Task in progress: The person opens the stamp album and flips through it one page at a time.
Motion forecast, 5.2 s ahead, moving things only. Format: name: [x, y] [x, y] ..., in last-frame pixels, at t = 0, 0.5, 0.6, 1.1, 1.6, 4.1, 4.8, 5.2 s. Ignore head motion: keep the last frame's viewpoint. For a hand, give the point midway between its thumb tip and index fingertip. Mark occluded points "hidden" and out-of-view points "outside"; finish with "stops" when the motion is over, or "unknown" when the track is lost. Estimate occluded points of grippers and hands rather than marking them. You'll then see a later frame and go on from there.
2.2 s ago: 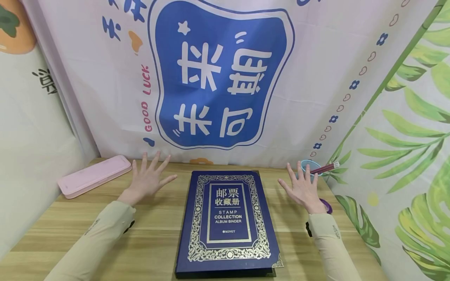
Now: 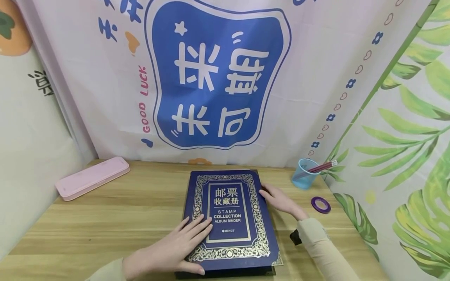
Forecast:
navy stamp album: [229, 220] [225, 213] [224, 211] [213, 213] [210, 215] [184, 227] stops
left hand: [204, 246] [200, 244] [198, 242] [196, 194] [208, 158] [96, 207] [136, 198] [167, 202]
right hand: [254, 185] [253, 174] [251, 169] [232, 150] [215, 142] unknown

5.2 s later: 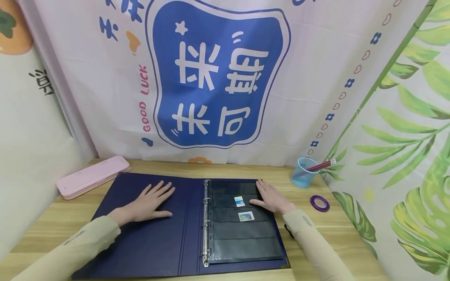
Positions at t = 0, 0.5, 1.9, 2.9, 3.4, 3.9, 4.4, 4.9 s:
black album page with light blue stamps: [243, 219] [243, 219] [242, 218] [242, 213] [236, 205] [227, 197] [219, 198] [217, 201]
left hand: [168, 201] [182, 206] unknown
right hand: [248, 191] [247, 191] [247, 189] [257, 182] [243, 161] [227, 150] [215, 149] [209, 148]

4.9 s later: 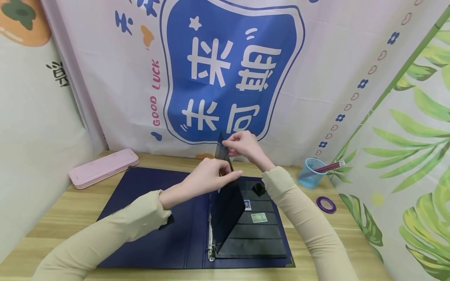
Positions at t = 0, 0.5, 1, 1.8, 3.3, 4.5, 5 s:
black album page with light blue stamps: [226, 197] [206, 198] [182, 198] [174, 213] stops
black album page with blue and green stamps: [252, 222] [252, 222] [252, 222] [252, 222] [252, 222] [255, 213] [259, 206]
left hand: [228, 178] [202, 173] [161, 182] [132, 219] [161, 205] stops
right hand: [218, 145] [224, 147] [245, 173] [251, 189] unknown

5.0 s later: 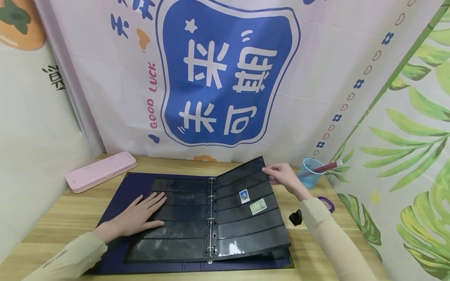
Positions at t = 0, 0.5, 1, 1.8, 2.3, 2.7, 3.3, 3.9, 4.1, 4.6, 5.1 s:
black album page with blue and green stamps: [248, 208] [239, 199] [226, 196] [222, 196] [222, 198] [213, 200] [181, 201] [170, 215] [170, 217] stops
right hand: [257, 172] [239, 152] [224, 145] [215, 144] [214, 143] [213, 144] [234, 166] [245, 187] [246, 189] [248, 192] [248, 193]

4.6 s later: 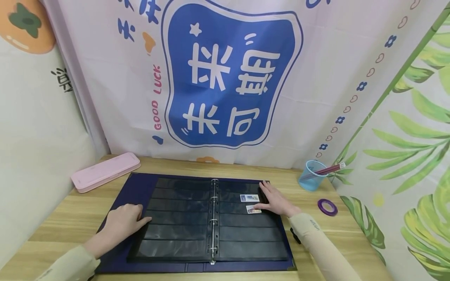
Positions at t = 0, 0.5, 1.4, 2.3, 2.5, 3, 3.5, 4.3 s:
black album page with blue and reddish stamps: [250, 220] [250, 220] [250, 219] [250, 216] [250, 212] [241, 202] [232, 198] [224, 199]
left hand: [139, 220] [160, 211] unknown
right hand: [251, 194] [251, 194] [250, 193] [263, 183] [261, 173] [243, 153] [230, 146] [219, 143]

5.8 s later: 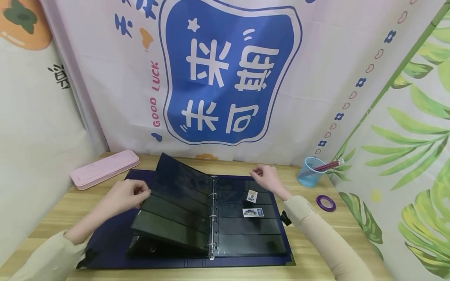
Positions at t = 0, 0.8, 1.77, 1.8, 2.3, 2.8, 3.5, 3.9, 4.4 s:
black album page with blue and reddish stamps: [176, 205] [174, 215] stops
black album page with cream and blue-white stamps: [249, 216] [249, 216] [249, 216] [249, 216] [249, 216] [249, 214] [249, 210] [247, 202] [234, 195]
left hand: [145, 196] [137, 220] [157, 213] [156, 213] unknown
right hand: [244, 172] [249, 189] [251, 191] [251, 191] [250, 191] [252, 188] [263, 179] [255, 159] [233, 145]

